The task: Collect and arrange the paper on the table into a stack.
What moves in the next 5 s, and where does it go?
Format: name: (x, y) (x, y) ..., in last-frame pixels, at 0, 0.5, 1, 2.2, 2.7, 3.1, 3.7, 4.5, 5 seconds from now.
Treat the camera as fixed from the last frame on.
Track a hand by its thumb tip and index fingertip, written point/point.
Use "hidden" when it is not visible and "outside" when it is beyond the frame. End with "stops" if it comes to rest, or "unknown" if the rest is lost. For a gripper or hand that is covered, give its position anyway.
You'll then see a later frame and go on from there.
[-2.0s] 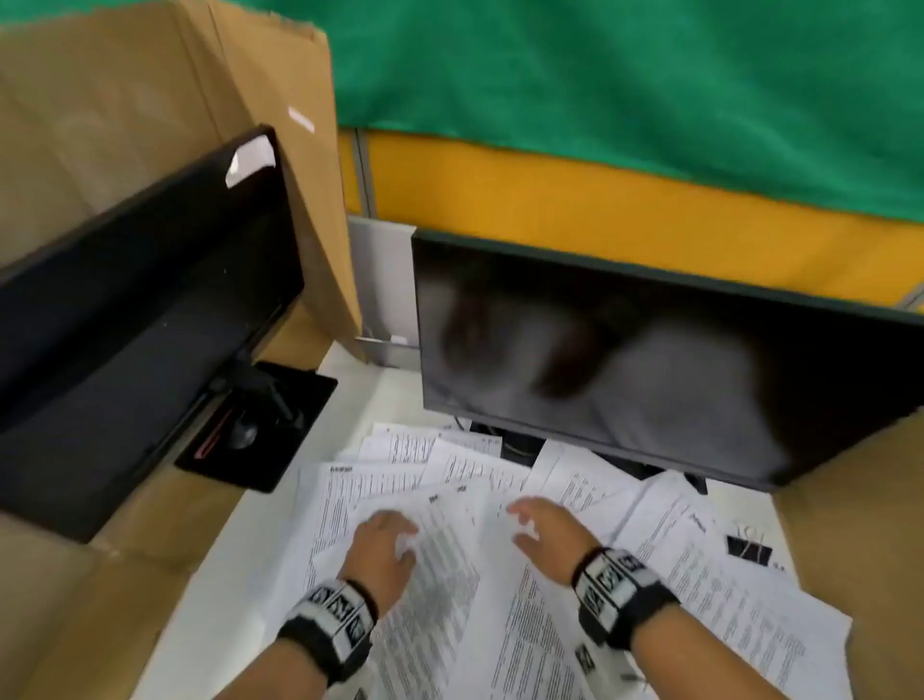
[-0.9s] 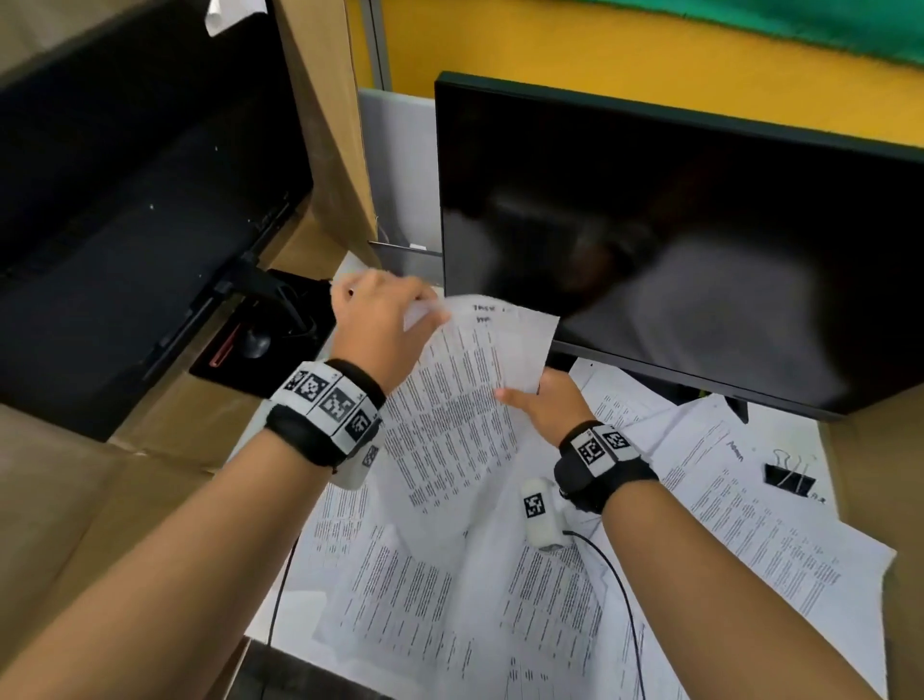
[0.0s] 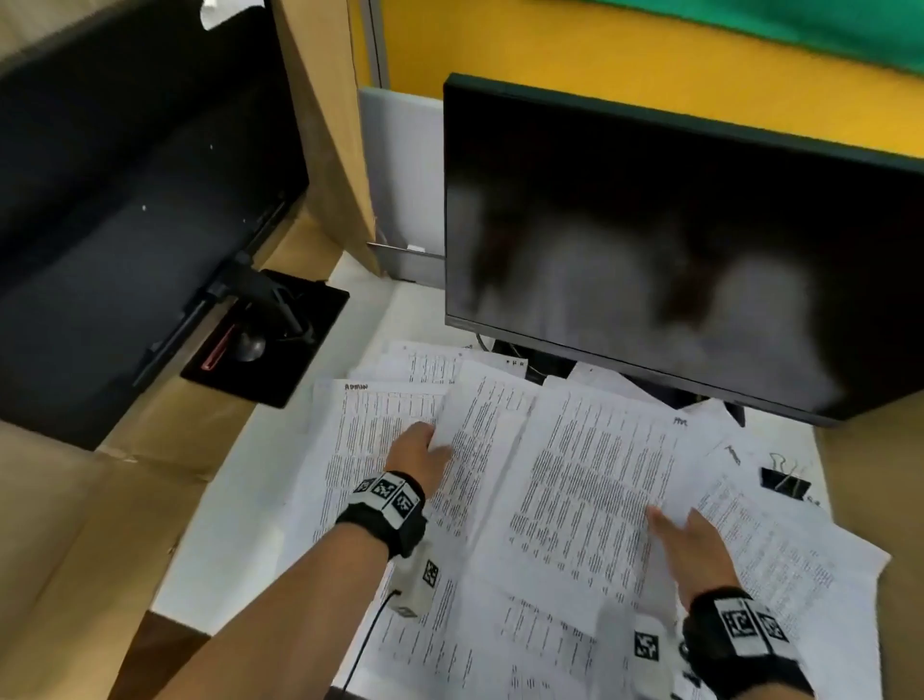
stack of printed papers: (585, 498) (594, 500) (537, 505) (594, 504) (578, 503) (550, 523) (525, 510) (541, 518) (549, 510)
printed sheet: (474, 447) (368, 411) hidden hidden hidden hidden hidden hidden hidden
printed sheets headed I.T.: hidden (411, 576) hidden (398, 493) (374, 407) (471, 506) hidden hidden hidden
few printed sheets: (433, 368) (433, 368) (433, 368) (433, 368) (433, 368) (433, 368) (433, 368) (431, 418) (302, 365)
left hand: (450, 444)/(442, 440) (301, 408)/(309, 405) (461, 496)/(456, 471) (348, 439)/(320, 420) (318, 343)/(322, 330) (410, 414)/(393, 367) (447, 438)/(450, 423) (390, 418)/(365, 397) (238, 382)/(236, 357)
right hand: (639, 494)/(675, 502) (663, 522)/(662, 500) (628, 498)/(605, 495) (651, 539)/(654, 518) (639, 527)/(643, 506) (588, 510)/(583, 481) (580, 526)/(577, 495) (604, 529)/(606, 504) (619, 522)/(620, 495)

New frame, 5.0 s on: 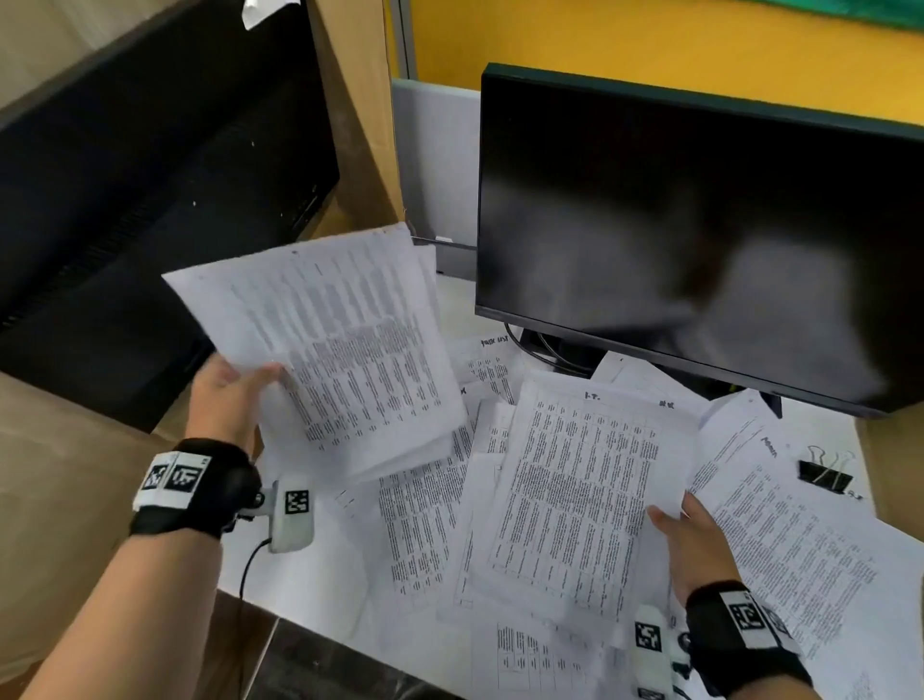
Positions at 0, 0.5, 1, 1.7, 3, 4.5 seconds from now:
stack of printed papers: (577, 498) (537, 501) (559, 507) (598, 490) (592, 493) (570, 476)
printed sheet headed HR: (419, 520) (419, 520) (419, 520) (407, 461) (425, 476) (435, 464)
left hand: (281, 369)/(278, 345) (453, 455)/(461, 425) (464, 451)/(469, 428) (387, 367)/(418, 366) (419, 408)/(345, 391) (420, 397)/(414, 380)
right hand: (649, 510)/(650, 485) (624, 513)/(615, 482) (618, 521)/(618, 491) (652, 526)/(654, 497) (648, 524)/(649, 494) (630, 501)/(632, 470)

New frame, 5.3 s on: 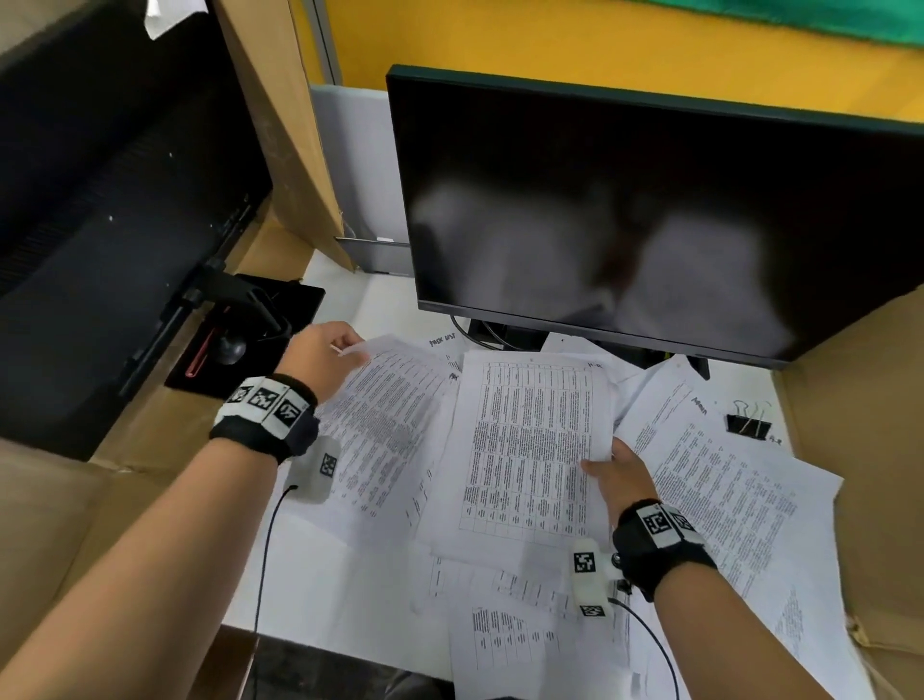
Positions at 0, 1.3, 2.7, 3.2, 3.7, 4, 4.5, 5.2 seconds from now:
stack of printed papers: (527, 450) (558, 459) (503, 450) (604, 455) (667, 480) (635, 496) (633, 491) (539, 460)
printed sheet headed Task List: (445, 354) (415, 405) hidden hidden hidden hidden hidden hidden
printed sheet: hidden hidden hidden (493, 498) (519, 515) (521, 477) (525, 467) hidden
left hand: (363, 353)/(358, 358) (373, 414)/(339, 408) (444, 411)/(422, 391) (440, 419)/(438, 408) (483, 471)/(465, 451) (517, 487)/(483, 451) (489, 441)/(482, 430) (457, 403)/(460, 409)
right hand: (582, 466)/(581, 442) (611, 469)/(619, 451) (580, 414)/(558, 421) (665, 476)/(668, 442) (732, 564)/(710, 519) (708, 539)/(700, 518) (697, 526)/(698, 505) (639, 481)/(639, 451)

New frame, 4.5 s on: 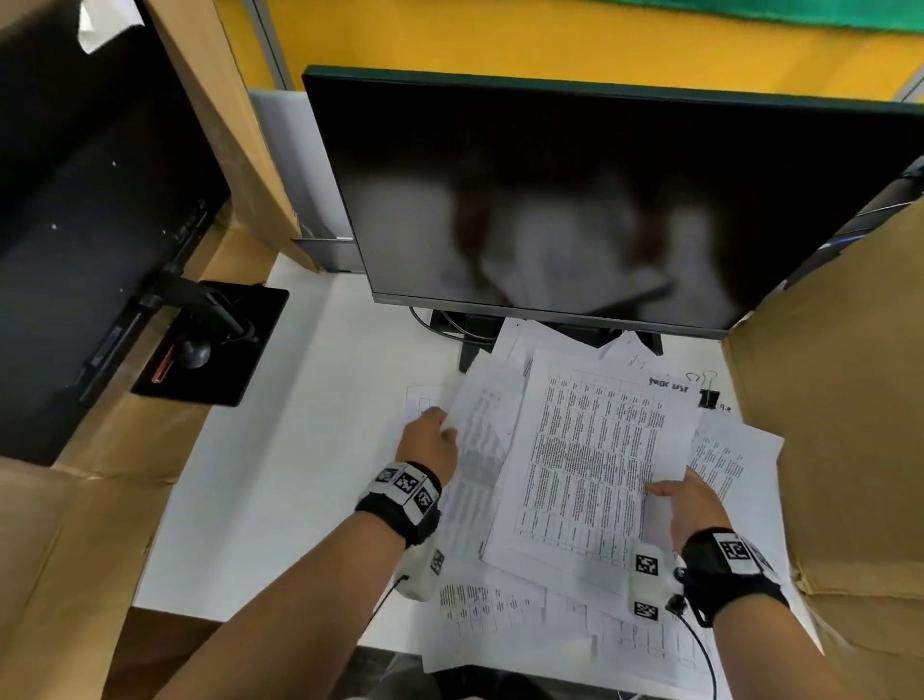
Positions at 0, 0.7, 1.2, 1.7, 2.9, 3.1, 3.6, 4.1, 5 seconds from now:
stack of printed papers: (592, 465) (496, 440) (527, 409) (524, 386) (526, 393) (526, 390) (516, 382) (513, 384) (491, 377)
left hand: (447, 424)/(442, 415) (413, 388)/(416, 395) (454, 386)/(455, 371) (461, 374)/(446, 350) (472, 352)/(449, 323) (469, 360)/(457, 333) (445, 388)/(444, 365) (439, 411)/(439, 375) (435, 435)/(440, 390)
right hand: (649, 492)/(653, 473) (590, 452)/(591, 425) (577, 415)/(581, 390) (570, 386)/(599, 364) (596, 353)/(608, 334) (563, 384)/(582, 367) (545, 401)/(563, 387) (543, 406)/(562, 389) (525, 422)/(538, 413)

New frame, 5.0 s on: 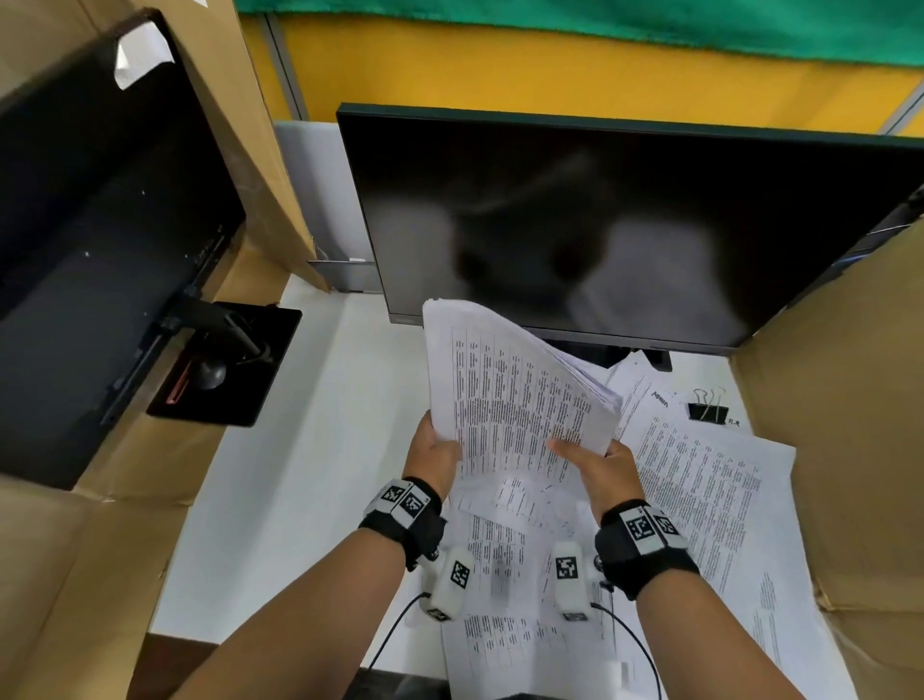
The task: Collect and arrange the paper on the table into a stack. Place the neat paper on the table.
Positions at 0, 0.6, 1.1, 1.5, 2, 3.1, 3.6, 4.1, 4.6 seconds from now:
stack of printed papers: (513, 397) (509, 404) (412, 409) (322, 461) (329, 461) (320, 463) stops
second stack of printed papers: (700, 498) (700, 498) (700, 498) (700, 498) (700, 498) (585, 505) (535, 506) (483, 484) (557, 484)
left hand: (453, 455)/(457, 409) (445, 441)/(454, 417) (330, 435)/(331, 419) (236, 480)/(241, 464) (290, 465)/(253, 438) (547, 451)/(546, 446) (475, 438)/(476, 432) (407, 432)/(410, 427) (439, 447)/(446, 435)
right hand: (545, 440)/(557, 432) (550, 442)/(570, 438) (479, 429)/(473, 435) (385, 469)/(392, 474) (478, 438)/(478, 438) (563, 453)/(560, 462) (658, 445)/(665, 424) (654, 430)/(639, 432) (601, 375)/(588, 382)

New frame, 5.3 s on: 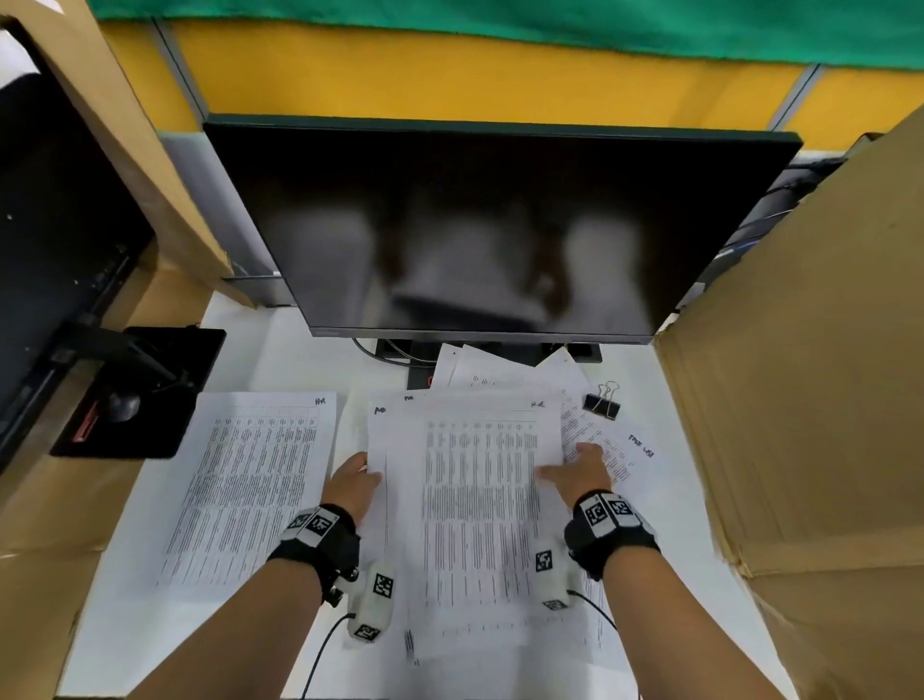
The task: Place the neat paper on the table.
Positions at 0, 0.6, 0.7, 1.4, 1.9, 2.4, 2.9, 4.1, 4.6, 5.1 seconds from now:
second stack of printed papers: (469, 505) (484, 503) (478, 502) (481, 502) (482, 518) (454, 525) (449, 496) (479, 410) (597, 460) (599, 472)
left hand: (373, 480)/(386, 477) (399, 470)/(394, 464) (403, 477)/(397, 469) (408, 467)/(396, 462) (399, 466)/(393, 459) (375, 476)/(374, 470) (410, 471)/(401, 459) (443, 435)/(432, 416) (496, 454)/(481, 420) (492, 429)/(488, 416)
right hand: (533, 471)/(572, 453) (560, 480)/(559, 460) (552, 482)/(550, 463) (568, 487)/(561, 474) (549, 466)/(549, 453) (508, 492)/(512, 484) (494, 465)/(514, 440) (524, 433)/(538, 428) (629, 497)/(645, 491) (641, 510)/(655, 507)

